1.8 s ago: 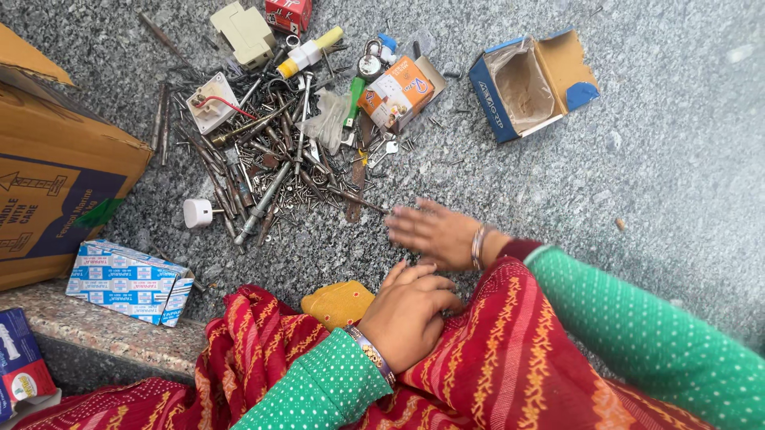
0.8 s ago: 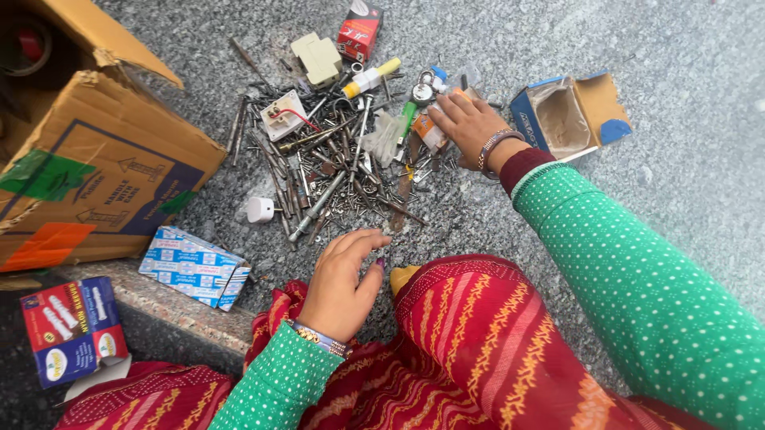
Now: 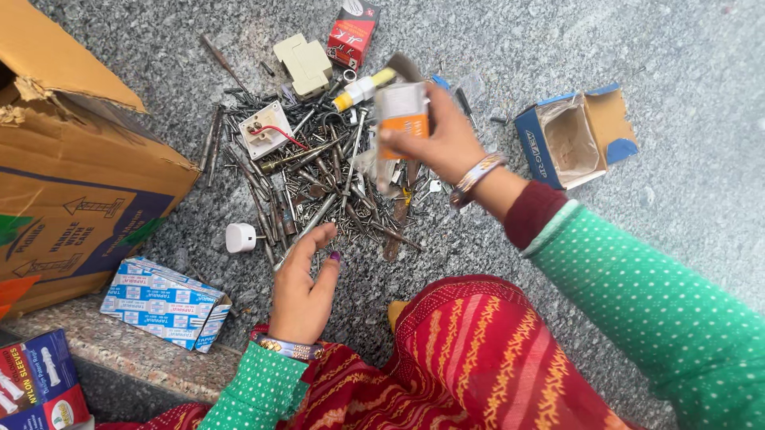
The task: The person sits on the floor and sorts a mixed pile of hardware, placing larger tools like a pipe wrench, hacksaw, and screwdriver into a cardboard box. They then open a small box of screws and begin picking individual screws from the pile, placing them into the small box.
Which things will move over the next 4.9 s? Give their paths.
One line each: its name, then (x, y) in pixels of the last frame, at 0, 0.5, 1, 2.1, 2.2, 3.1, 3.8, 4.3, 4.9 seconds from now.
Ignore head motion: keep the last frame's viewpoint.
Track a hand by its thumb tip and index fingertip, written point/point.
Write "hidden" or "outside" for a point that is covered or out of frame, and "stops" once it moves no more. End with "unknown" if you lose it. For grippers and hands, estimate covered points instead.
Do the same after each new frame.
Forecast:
small orange and white carton: (403, 119) (249, 199) stops
small clear plastic bag: (371, 165) (373, 154) (403, 183) (460, 247) (466, 248) (595, 156) (604, 146) (605, 151) (623, 165)
left hand: (331, 261)/(327, 229) (320, 257)/(332, 255) (347, 268)/(339, 242) (433, 258)/(434, 252) (427, 250)/(423, 236) (412, 241)/(413, 230) (425, 243)/(425, 231) stops
right hand: (387, 138)/(416, 84) (379, 182)/(374, 163) (417, 188)/(414, 181) (447, 258)/(429, 222) (448, 254)/(430, 228) (584, 146)/(584, 132) (581, 150)/(571, 147) (566, 172)/(561, 163) (552, 205)/(557, 187)

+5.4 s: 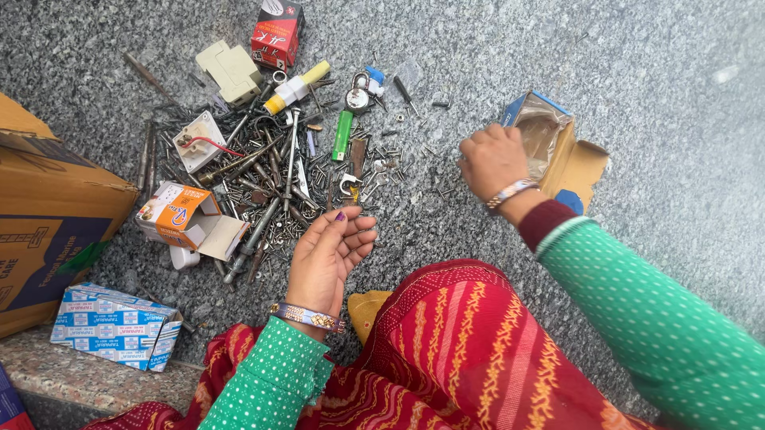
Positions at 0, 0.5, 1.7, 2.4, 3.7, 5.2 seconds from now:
small open blue cardboard box: (544, 146) (547, 137) (510, 140) stops
handful of small screws: hidden hidden hidden (341, 249) (324, 255) (324, 257)
left hand: (338, 217)/(356, 211) (333, 223)/(351, 217) (339, 218)/(363, 213) (321, 228)/(349, 224) (298, 234)/(327, 228) (302, 238)/(331, 232)
right hand: (463, 165)/(470, 157) (494, 148)/(496, 143) (425, 211)/(414, 195) (407, 202)/(410, 194) (430, 171)/(423, 167) (411, 189)/(418, 188)

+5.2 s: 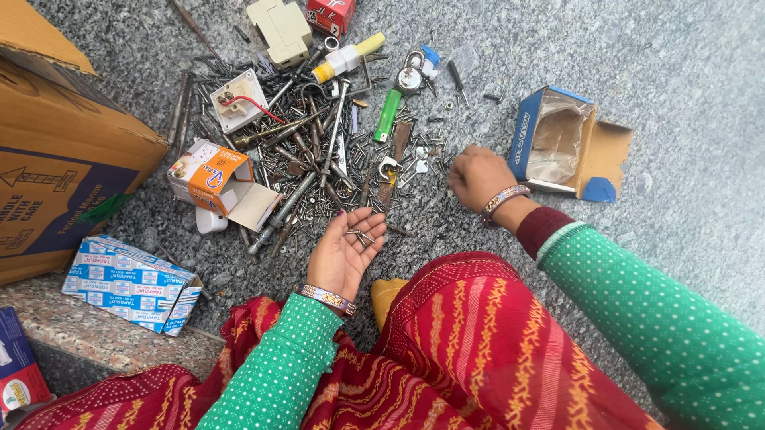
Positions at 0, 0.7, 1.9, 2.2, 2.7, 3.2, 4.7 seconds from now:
right hand: (451, 179)/(459, 178) (430, 181)/(441, 175) (417, 219)/(418, 204) (409, 216)/(408, 209) (388, 217)/(387, 210) (374, 231)/(364, 218) (433, 193)/(426, 183)

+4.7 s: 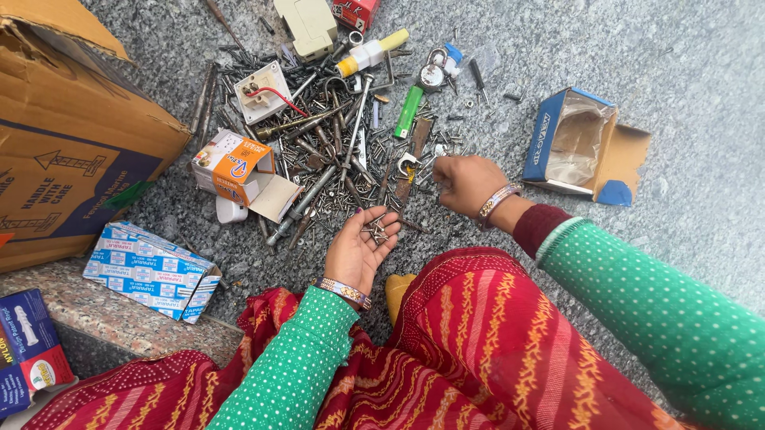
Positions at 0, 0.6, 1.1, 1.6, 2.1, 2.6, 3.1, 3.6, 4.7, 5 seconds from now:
handful of small screws: (377, 232) (389, 216) (473, 171) (558, 141) stops
long rusty metal rod: (408, 223) (408, 223) (408, 223) (408, 223) (408, 223) (408, 223) (388, 247) (385, 260) stops
left hand: (358, 213)/(383, 210) (372, 205)/(388, 191) (380, 200)/(411, 181) (344, 196)/(357, 188) (346, 197)/(346, 187) (363, 200)/(358, 190) (366, 194)/(359, 187) (371, 202)/(359, 190) (382, 202)/(381, 192) (353, 193)/(354, 189)
right hand: (447, 190)/(440, 180) (412, 179)/(395, 204) (472, 151)/(468, 165) (632, 113)/(595, 116) (504, 117)/(478, 134) (438, 177)/(424, 186) (430, 189)/(420, 201) (427, 189)/(416, 203) (439, 189)/(431, 204) (434, 186)/(429, 204)

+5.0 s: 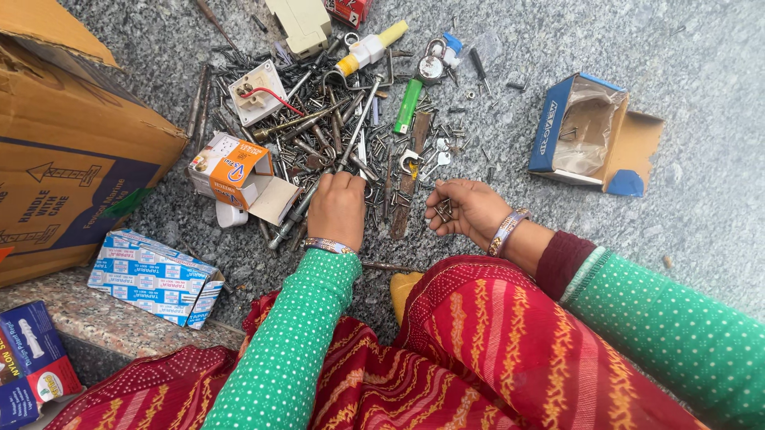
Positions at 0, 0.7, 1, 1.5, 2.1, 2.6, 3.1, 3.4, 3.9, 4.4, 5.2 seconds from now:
left hand: (356, 193)/(358, 189) (384, 195)/(383, 190) (415, 217)/(414, 205) (348, 220)/(345, 192) (345, 212)/(343, 207) (425, 214)/(423, 206) (352, 227)/(347, 196) (342, 220)/(342, 209) (353, 222)/(347, 209) (350, 223)/(346, 217) (445, 225)/(451, 209)
right hand: (440, 184)/(435, 203) (436, 186)/(422, 208) (435, 188)/(424, 205) (436, 190)/(428, 210) (435, 192)/(426, 211) (434, 183)/(417, 201) (433, 186)/(422, 208) (434, 187)/(423, 209) (433, 188)/(423, 210) (432, 189)/(423, 209) (445, 175)/(428, 194)

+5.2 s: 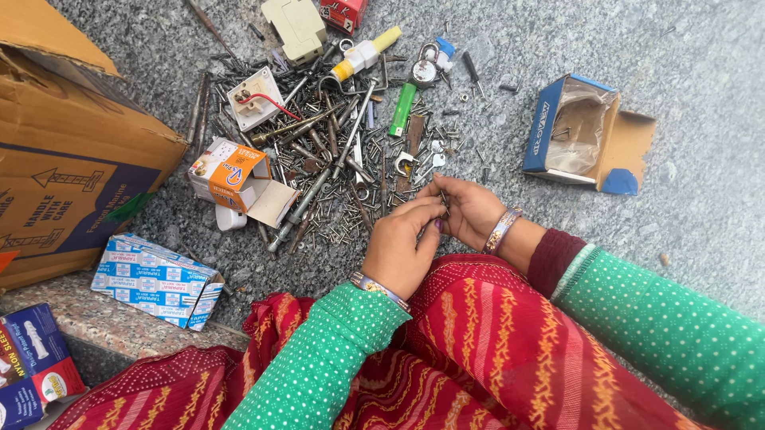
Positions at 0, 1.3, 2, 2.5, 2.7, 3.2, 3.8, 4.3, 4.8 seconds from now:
handful of small screws: (443, 205) (552, 125) stops
handful of small screws: hidden hidden hidden (380, 192) (412, 201) (421, 204) (421, 207) (418, 211) (427, 213)
left hand: (436, 223)/(442, 207) (343, 223)/(337, 195) (347, 225)/(346, 210) (376, 197)/(377, 188) (406, 200)/(410, 195) (355, 260)/(329, 215) (344, 243)/(337, 220) (360, 210)/(357, 202) (380, 205)/(378, 192)
right hand: (437, 175)/(421, 195) (497, 128)/(485, 135) (445, 170)/(434, 179) (422, 179)/(402, 196) (418, 180)/(402, 193) (425, 175)/(409, 191) (424, 179)/(412, 194) (420, 185)/(407, 200) (423, 188)/(410, 203)

